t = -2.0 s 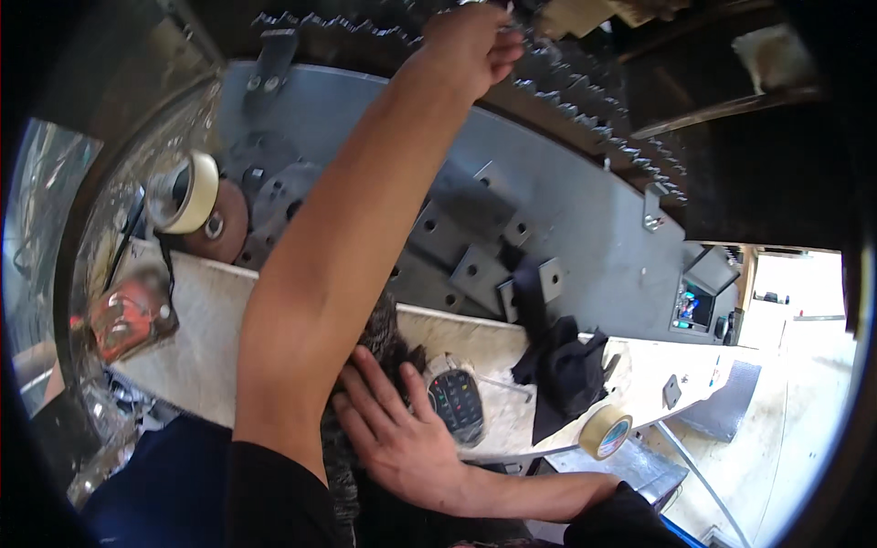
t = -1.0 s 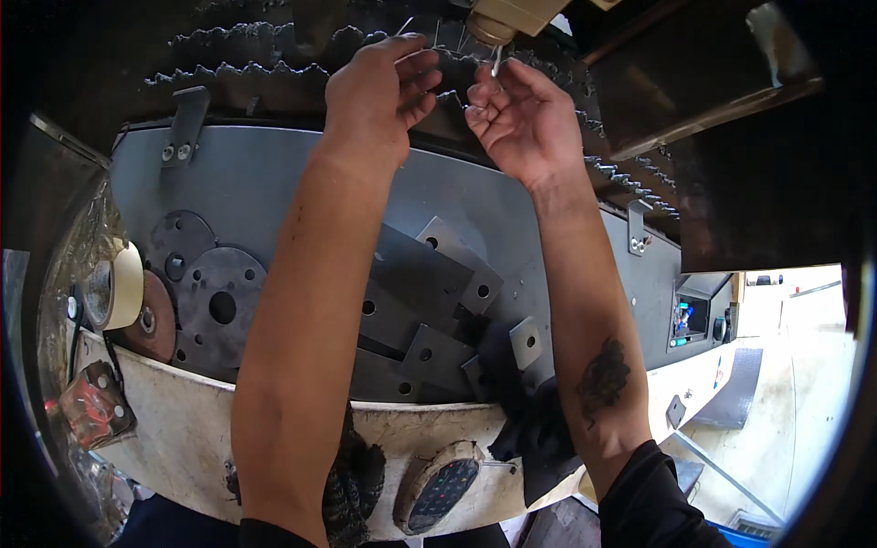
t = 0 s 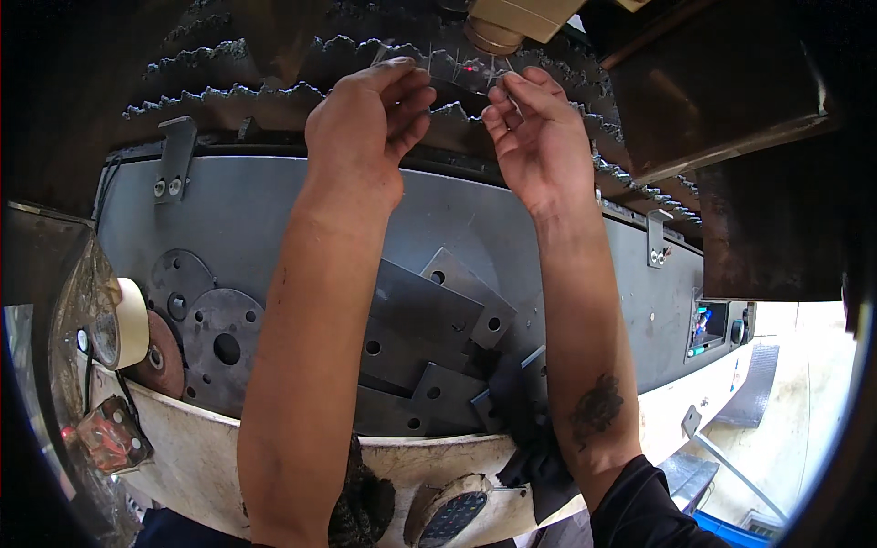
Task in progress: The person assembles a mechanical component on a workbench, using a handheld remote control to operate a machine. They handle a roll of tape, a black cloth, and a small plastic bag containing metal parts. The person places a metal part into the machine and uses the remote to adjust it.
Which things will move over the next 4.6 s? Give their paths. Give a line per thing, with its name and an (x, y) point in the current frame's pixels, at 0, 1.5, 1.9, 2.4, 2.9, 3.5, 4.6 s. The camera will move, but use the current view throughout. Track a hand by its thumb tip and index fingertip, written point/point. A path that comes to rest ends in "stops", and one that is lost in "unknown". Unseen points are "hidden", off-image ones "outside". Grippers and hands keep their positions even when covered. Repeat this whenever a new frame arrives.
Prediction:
clear tape strip: (447, 67) (521, 89) (586, 63) (644, 53) (649, 52) (650, 36) (646, 39)
left hand: (389, 65)/(409, 63) (510, 92)/(523, 77) (572, 97)/(612, 78) (627, 92)/(654, 64) (645, 87)/(622, 29) (619, 77)/(651, 32) (696, 113)/(702, 58)
right hand: (517, 78)/(530, 70) (639, 123)/(642, 73) (741, 170)/(745, 74) (784, 201)/(784, 93) (784, 211)/(793, 97) (789, 217)/(801, 108) (794, 206)/(800, 101)

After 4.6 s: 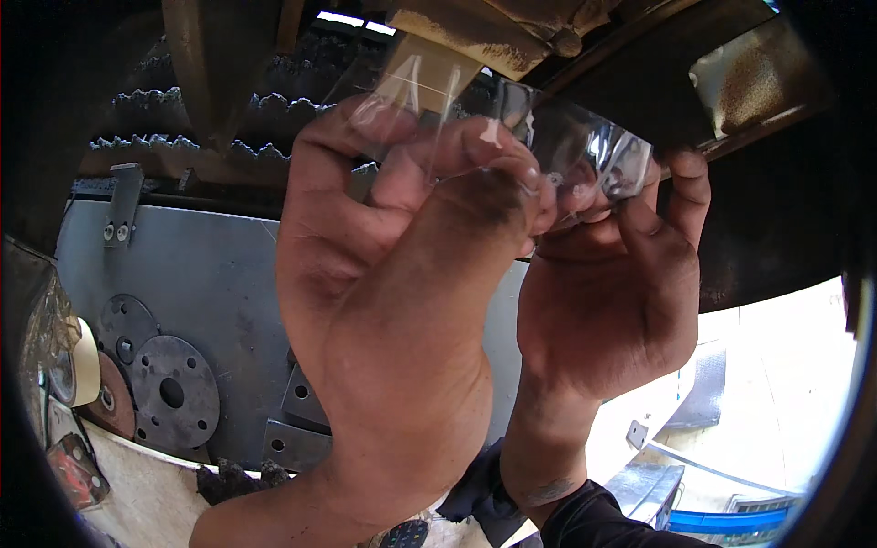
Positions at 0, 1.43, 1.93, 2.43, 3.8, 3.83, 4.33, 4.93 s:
clear tape strip: (499, 121) (516, 128) (516, 135) (508, 129) (350, 70) (347, 44) (327, 30) (324, 28)
long metal hex key: hidden hidden hidden hidden (442, 502) (441, 497) (676, 314) (665, 66)
left hand: (496, 196)/(535, 135) (455, 168)/(506, 118) (429, 179)/(465, 131) (491, 169)/(553, 123) (349, 58)/(379, 65) (344, 55)/(371, 63) (301, 45)/(331, 48) (308, 43)/(334, 51)
right hand: (668, 234)/(681, 135) (660, 214)/(662, 137) (657, 221)/(667, 140) (661, 215)/(664, 139) (480, 527)/(477, 507) (487, 526)/(480, 504) (651, 459)/(598, 477) (727, 155)/(675, 206)

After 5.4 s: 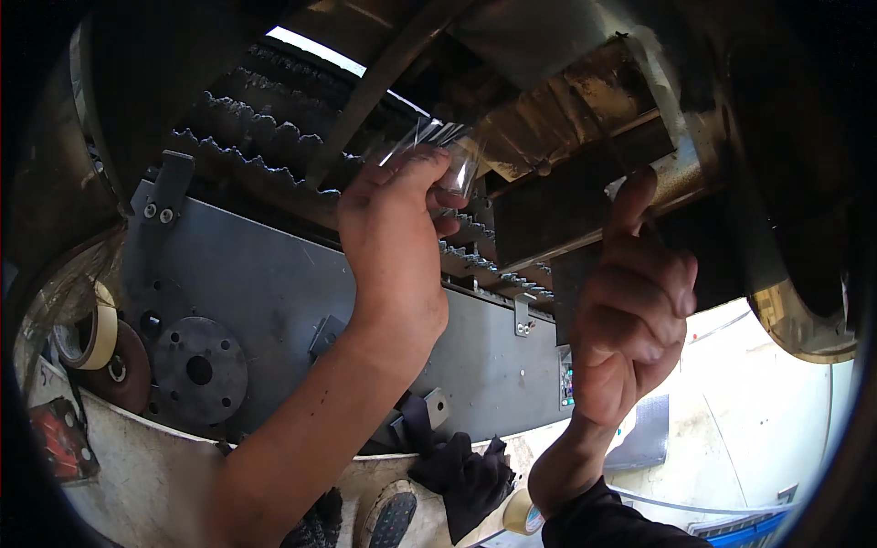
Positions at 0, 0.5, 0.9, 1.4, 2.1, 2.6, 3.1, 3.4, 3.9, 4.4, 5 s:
clear tape strip: (438, 144) (436, 140) (432, 139) (429, 139) (430, 137) (427, 136) (424, 135) (410, 137) (388, 164) (372, 193) (397, 184)
long metal hex key: (614, 171) (618, 174) (618, 171) (612, 167) (612, 168) (609, 165) (607, 163) (587, 203) (392, 398) (383, 397) (383, 397)
left hand: (427, 153)/(437, 154) (426, 153)/(435, 152) (421, 150)/(429, 152) (418, 151)/(426, 154) (418, 151)/(428, 155) (414, 149)/(423, 153) (414, 147)/(422, 152) (404, 146)/(412, 153) (381, 168)/(390, 171) (363, 199)/(373, 198) (387, 192)/(402, 192)
right hand: (685, 239)/(636, 163) (663, 247)/(644, 212) (664, 241)/(645, 204) (653, 239)/(642, 209) (656, 239)/(645, 212) (642, 231)/(646, 214) (640, 232)/(649, 216) (621, 302)/(572, 290) (435, 412)/(435, 407) (421, 199)/(395, 208) (429, 193)/(419, 194)

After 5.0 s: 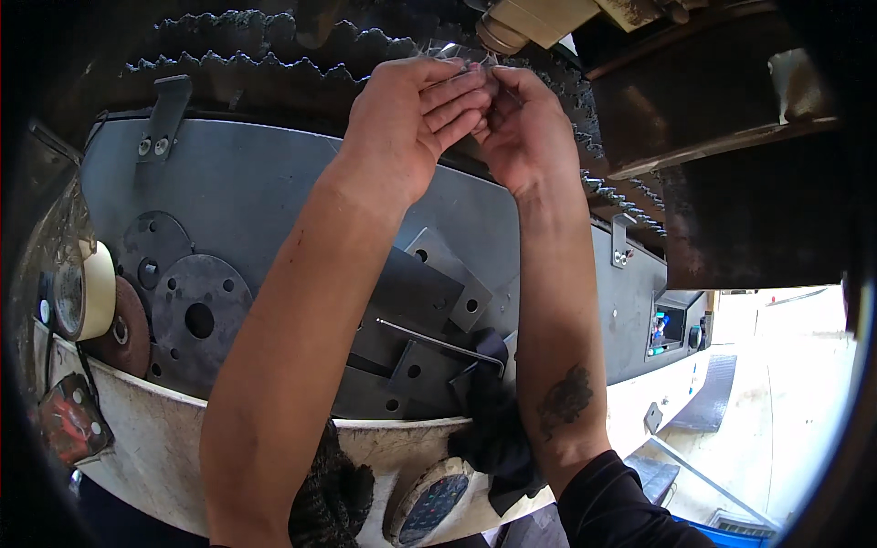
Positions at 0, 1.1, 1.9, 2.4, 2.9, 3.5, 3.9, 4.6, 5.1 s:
white remote control with dark keypad: (430, 503) (430, 503) (430, 503) (430, 503) (430, 503) (430, 503) (430, 503) (430, 503) (396, 501)
left hand: (444, 63)/(467, 65) (395, 45)/(415, 49) (385, 37)/(407, 37) (385, 33)/(404, 36) (386, 31)/(402, 34) (392, 26)/(400, 33) (393, 17)/(405, 25) unknown
right hand: (506, 70)/(492, 72) (523, 61)/(504, 60) (528, 61)/(510, 57) (526, 60)/(508, 56) (533, 57)/(510, 57) (577, 67)/(535, 82) (593, 65)/(542, 79) (500, 496)/(493, 435) (441, 533)/(434, 481)

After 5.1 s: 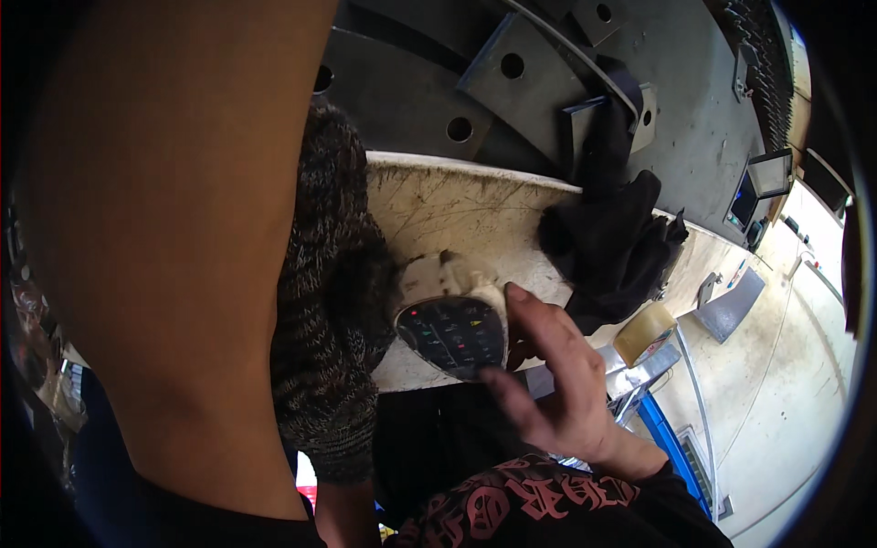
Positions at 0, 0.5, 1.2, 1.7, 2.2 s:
white remote control with dark keypad: (451, 318) (459, 316) (450, 323) (445, 336) (458, 324)
left hand: (153, 43)/(162, 56) (118, 176)/(133, 189) (125, 184)/(141, 201) (126, 136)/(141, 156) unknown
right hand: (496, 372)/(512, 289) (504, 376)/(512, 294) (494, 378)/(503, 302) (494, 366)/(484, 321) (498, 386)/(446, 342)

